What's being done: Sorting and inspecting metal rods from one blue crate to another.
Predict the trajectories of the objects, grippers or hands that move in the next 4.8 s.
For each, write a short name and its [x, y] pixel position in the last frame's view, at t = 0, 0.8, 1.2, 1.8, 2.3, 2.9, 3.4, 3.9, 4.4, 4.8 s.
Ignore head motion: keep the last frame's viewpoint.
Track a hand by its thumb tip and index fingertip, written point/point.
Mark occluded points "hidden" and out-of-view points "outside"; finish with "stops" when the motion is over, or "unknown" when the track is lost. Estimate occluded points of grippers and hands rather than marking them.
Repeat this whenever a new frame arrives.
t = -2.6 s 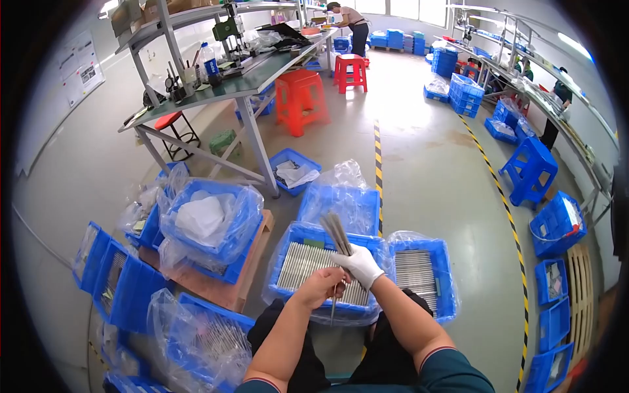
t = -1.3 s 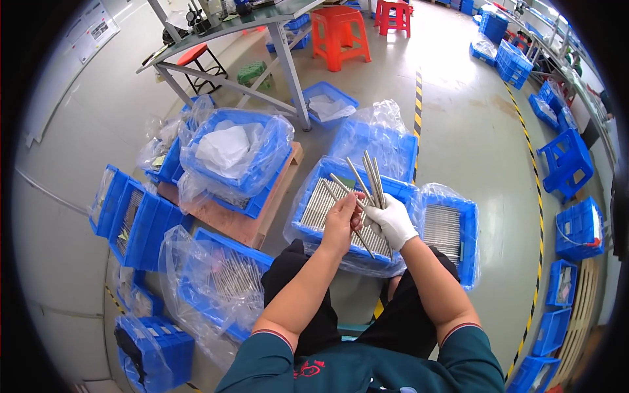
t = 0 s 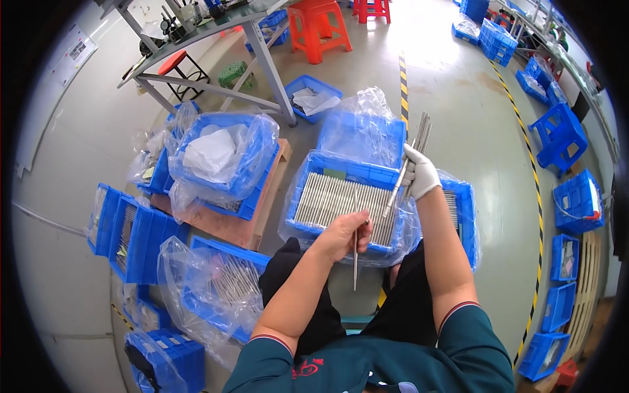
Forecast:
bundle of metal rods: [413, 165] [347, 194] [341, 198] [352, 201] [363, 208] [364, 213] [335, 202] [346, 207] [336, 206] [336, 205]
left hand: [363, 209]/[367, 229] [313, 181]/[328, 190] [306, 179]/[324, 184] [343, 189]/[355, 191] [354, 195]/[363, 212] [354, 197]/[367, 214] [319, 181]/[332, 189] [344, 188]/[354, 194] [325, 181]/[339, 187] [327, 182]/[342, 186]
right hand: [405, 146]/[408, 159] [363, 191]/[365, 200] [359, 203]/[360, 203] [353, 194]/[351, 196] [360, 181]/[366, 190] [364, 181]/[367, 192] [361, 191]/[360, 201] [357, 198]/[352, 196] [355, 207]/[356, 211] [354, 203]/[356, 209]

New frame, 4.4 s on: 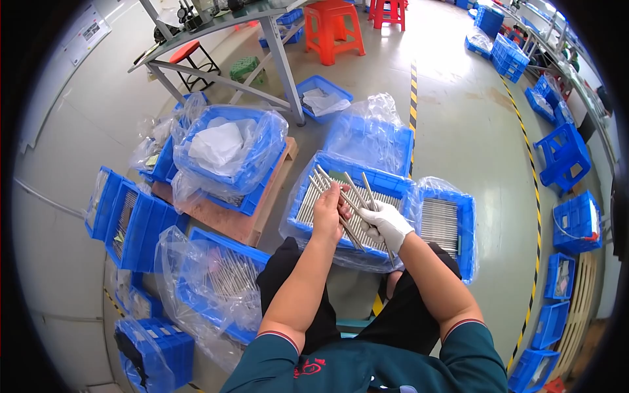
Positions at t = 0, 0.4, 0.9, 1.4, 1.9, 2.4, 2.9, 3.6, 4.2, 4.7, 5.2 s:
bundle of metal rods: [342, 208] [343, 208] [346, 210] [369, 248] [359, 233] [336, 211] [346, 214] [343, 209] [349, 215] [362, 234] [358, 229]
left hand: [333, 183]/[347, 190] [335, 184]/[350, 189] [346, 189]/[354, 200] [380, 218]/[380, 234] [359, 201]/[369, 218] [320, 183]/[335, 190] [346, 191]/[357, 198] [343, 190]/[353, 197] [351, 194]/[356, 208] [368, 207]/[372, 225] [355, 200]/[363, 217]
right hand: [361, 211]/[361, 215] [360, 207]/[362, 213] [371, 193]/[371, 200] [413, 154]/[411, 166] [362, 193]/[365, 198] [365, 211]/[363, 215] [359, 202]/[354, 197] [359, 206]/[356, 214] [375, 185]/[371, 195] [413, 157]/[412, 171] [362, 195]/[363, 201]

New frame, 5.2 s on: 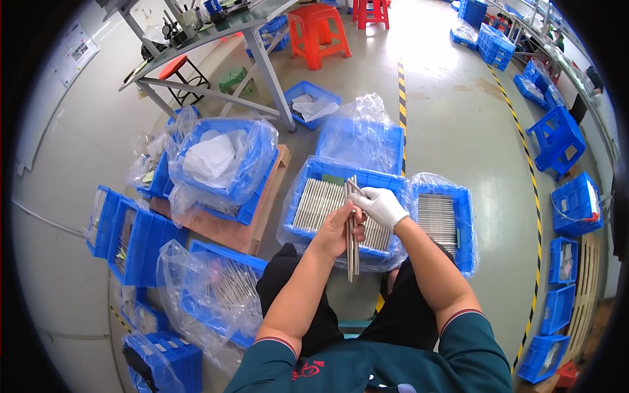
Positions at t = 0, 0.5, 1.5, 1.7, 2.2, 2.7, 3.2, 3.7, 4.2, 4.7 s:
bundle of metal rods: [352, 230] [334, 215] [337, 216] [338, 213] [352, 224] [364, 227] [339, 207] [356, 184] [353, 217] [333, 216]
left hand: [347, 202]/[356, 217] [320, 189]/[335, 197] [330, 191]/[344, 194] [338, 194]/[350, 200] [353, 202]/[359, 214] [362, 205]/[369, 221] [334, 187]/[346, 197] [347, 200]/[349, 207] [378, 221]/[378, 230] [366, 218]/[366, 227]
right hand: [353, 196]/[356, 203] [355, 211]/[349, 198] [352, 209]/[350, 221] [349, 207]/[348, 218] [357, 183]/[359, 199] [379, 175]/[381, 190] [352, 208]/[353, 229] [357, 204]/[365, 210] [364, 216]/[364, 208] [335, 201]/[336, 201]

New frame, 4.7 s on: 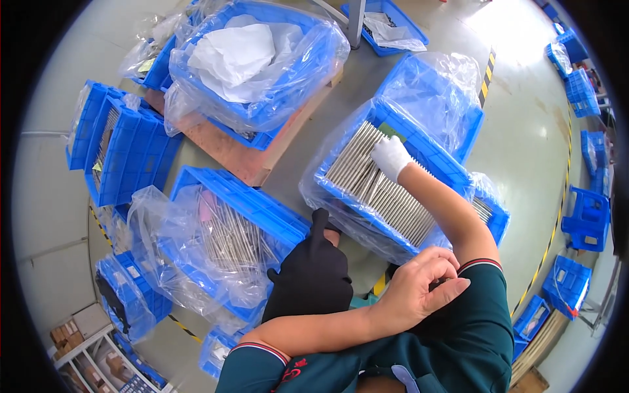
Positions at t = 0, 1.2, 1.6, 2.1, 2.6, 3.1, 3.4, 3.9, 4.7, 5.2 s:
left hand: [465, 286]/[452, 283] [461, 288]/[452, 288] [460, 289]/[450, 290] [459, 288]/[449, 288] [458, 292]/[450, 290] [456, 288]/[448, 288] [450, 292]/[443, 294] [450, 289]/[445, 291] [448, 258]/[442, 269] [450, 239]/[442, 256]
right hand: [386, 161]/[387, 161] [365, 185]/[367, 183] [409, 151]/[415, 143] [386, 152]/[390, 145] [381, 179]/[391, 179] [377, 167]/[382, 165] [350, 170]/[356, 146] [346, 176]/[348, 151] [410, 178]/[409, 164] [468, 277]/[469, 272]

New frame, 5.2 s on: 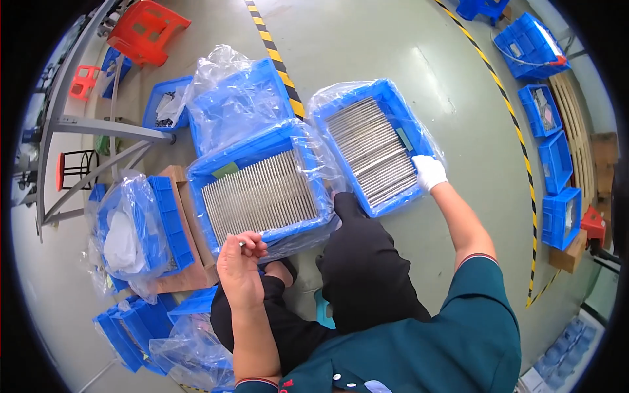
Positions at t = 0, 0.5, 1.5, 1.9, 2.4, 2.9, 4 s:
bundle of metal rods: hidden [369, 159] [369, 151] [371, 155] [372, 144] [216, 208] [217, 208]
small metal ring gauge: [242, 244] [244, 235] [234, 243] [230, 246] [220, 248] [164, 247] hidden
right hand: [418, 167]/[415, 162] [386, 153]/[383, 145] [374, 136]/[375, 135] [381, 143]/[382, 144] [377, 159]/[385, 164] [239, 238]/[249, 232] [223, 241]/[229, 239]

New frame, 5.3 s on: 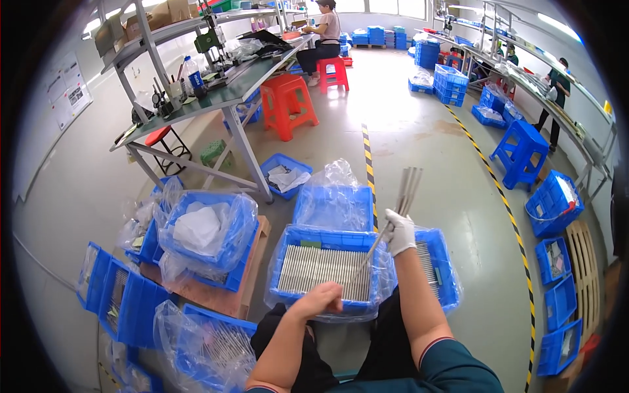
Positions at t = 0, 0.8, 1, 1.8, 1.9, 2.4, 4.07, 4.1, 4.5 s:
bundle of metal rods: [403, 204] [331, 246] [328, 251] [329, 252] [329, 252] [333, 250] [331, 243] [332, 242] [329, 248]
left hand: [336, 285]/[338, 295] [299, 256]/[304, 260] [275, 248]/[289, 249] [291, 250]/[302, 250] [302, 252]/[312, 252] [318, 257]/[328, 258] [330, 269]/[340, 281] [329, 269]/[339, 279] [281, 250]/[294, 253]
right hand: [382, 212]/[386, 219] [330, 261]/[332, 259] [330, 270]/[330, 267] [331, 269]/[333, 267] [330, 268]/[329, 263] [326, 259]/[325, 260] [327, 255]/[330, 257] [328, 252]/[332, 254] [335, 260]/[337, 263]

